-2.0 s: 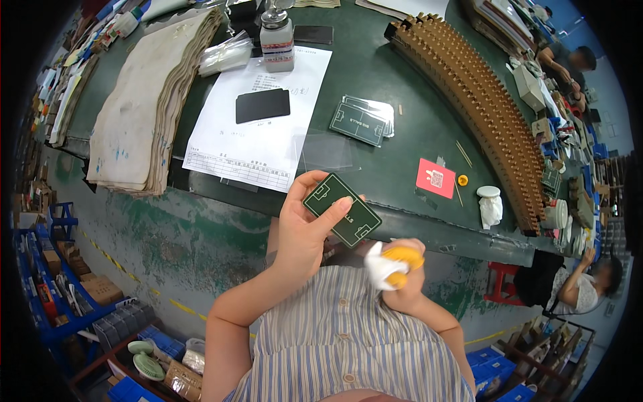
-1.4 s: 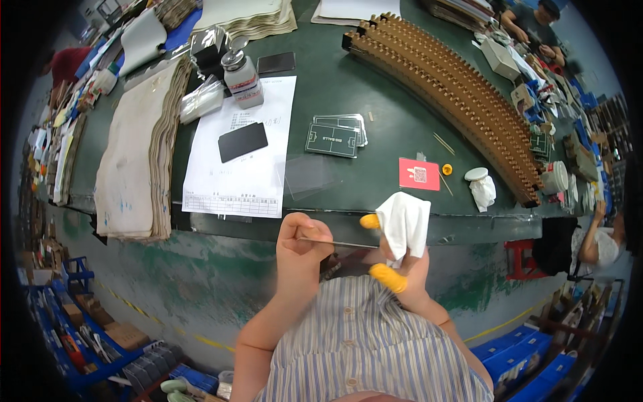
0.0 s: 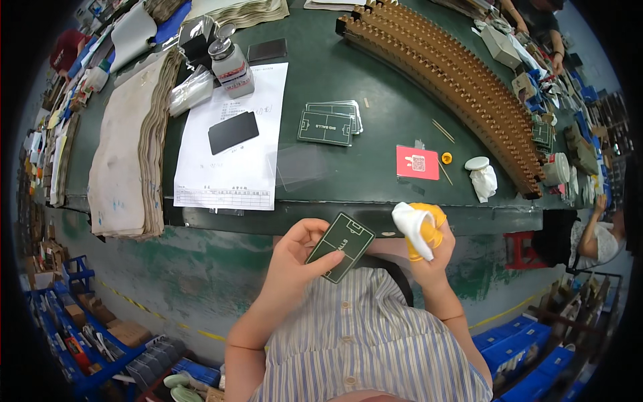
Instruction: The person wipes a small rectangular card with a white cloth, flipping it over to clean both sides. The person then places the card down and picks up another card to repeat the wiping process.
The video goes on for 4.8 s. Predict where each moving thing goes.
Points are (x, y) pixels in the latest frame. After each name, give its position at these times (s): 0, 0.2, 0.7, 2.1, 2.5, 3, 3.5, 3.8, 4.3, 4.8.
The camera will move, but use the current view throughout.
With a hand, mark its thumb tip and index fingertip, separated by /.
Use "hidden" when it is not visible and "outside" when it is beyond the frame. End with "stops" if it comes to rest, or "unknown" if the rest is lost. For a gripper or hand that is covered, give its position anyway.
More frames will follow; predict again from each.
green soccer-pitch card with gold back: (341, 247) (343, 246) (345, 233) (350, 221) (346, 212) (336, 214) (343, 218) stops
white wiping cloth: (412, 227) (403, 233) (401, 239) (376, 267) (391, 259) (409, 233) (411, 230) (407, 239) (398, 250) (401, 248)
left hand: (341, 255)/(333, 230) (343, 255)/(333, 229) (347, 241)/(335, 214) (351, 229)/(337, 201) (348, 218)/(337, 193) (339, 216)/(332, 198) (348, 218)/(337, 197) (350, 217)/(339, 196) (354, 220)/(343, 200) (353, 222)/(342, 201)
right hand: (400, 234)/(407, 216) (398, 239)/(397, 228) (391, 244)/(397, 227) (364, 277)/(373, 254) (382, 259)/(388, 243) (397, 243)/(395, 231) (404, 237)/(400, 227) (394, 240)/(393, 228) (384, 255)/(405, 234) (390, 249)/(406, 236)

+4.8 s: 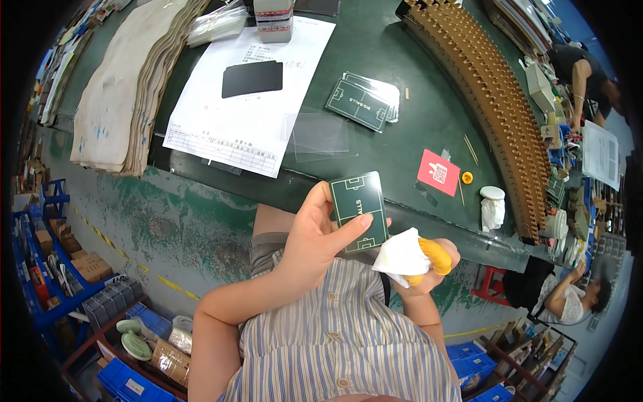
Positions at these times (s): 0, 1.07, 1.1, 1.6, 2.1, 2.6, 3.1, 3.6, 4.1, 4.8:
green soccer-pitch card with gold back: (360, 211) (374, 214) (374, 213) (374, 231) (407, 211) (418, 241) (417, 229) (420, 155) (416, 155) (367, 134)
white wiping cloth: (401, 255) (417, 206) stops
left hand: (368, 217)/(360, 189) (370, 226)/(364, 182) (370, 226)/(365, 182) (373, 234)/(383, 191) (353, 185)/(369, 177) (413, 252)/(453, 214) (410, 233)/(425, 222) (424, 148)/(423, 146) (405, 153)/(416, 162) (356, 138)/(370, 127)
right hand: (388, 252)/(411, 245) (409, 229)/(447, 196) (414, 231)/(455, 195) (390, 224)/(419, 171) (423, 209)/(464, 178) (431, 215)/(415, 178) (428, 205)/(410, 187) (436, 208)/(401, 180) (441, 218)/(420, 184) (434, 221)/(420, 186)

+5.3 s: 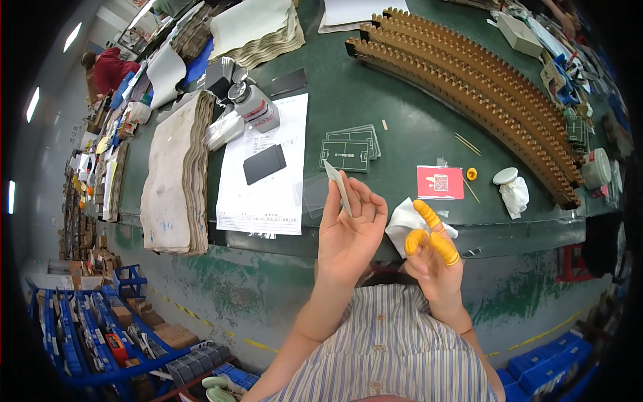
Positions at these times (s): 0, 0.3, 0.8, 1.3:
green soccer-pitch card with gold back: (339, 188) (368, 190) (398, 214) (414, 227)
left hand: (331, 187)/(337, 174) (368, 191)/(373, 180) (387, 220)/(392, 216) (395, 228)/(411, 211)
right hand: (436, 232)/(419, 204) (446, 228)/(433, 200) (419, 248)/(478, 193) (421, 242)/(505, 207)

